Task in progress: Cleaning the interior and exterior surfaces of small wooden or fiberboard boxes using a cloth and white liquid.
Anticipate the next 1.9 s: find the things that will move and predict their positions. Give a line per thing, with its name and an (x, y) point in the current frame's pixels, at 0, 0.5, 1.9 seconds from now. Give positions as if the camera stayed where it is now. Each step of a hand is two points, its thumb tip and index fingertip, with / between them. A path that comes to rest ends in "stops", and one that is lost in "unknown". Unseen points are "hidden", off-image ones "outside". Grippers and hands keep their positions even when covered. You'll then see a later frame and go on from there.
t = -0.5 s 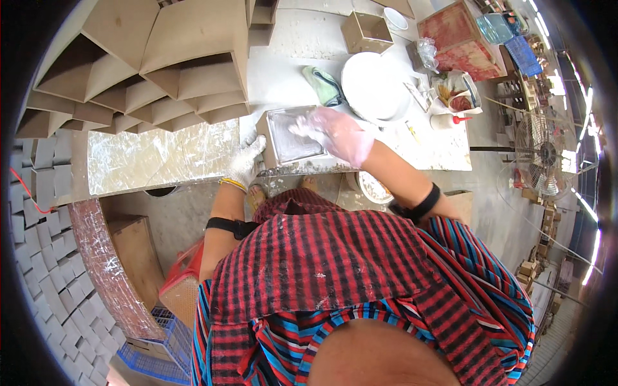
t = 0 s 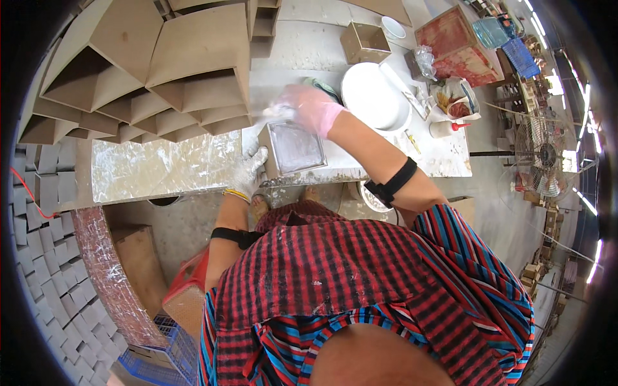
small white wiping cloth: (277, 112) (295, 124) (323, 121)
right hand: (287, 114)/(281, 111) (307, 127)/(297, 122) (330, 131)/(318, 121)

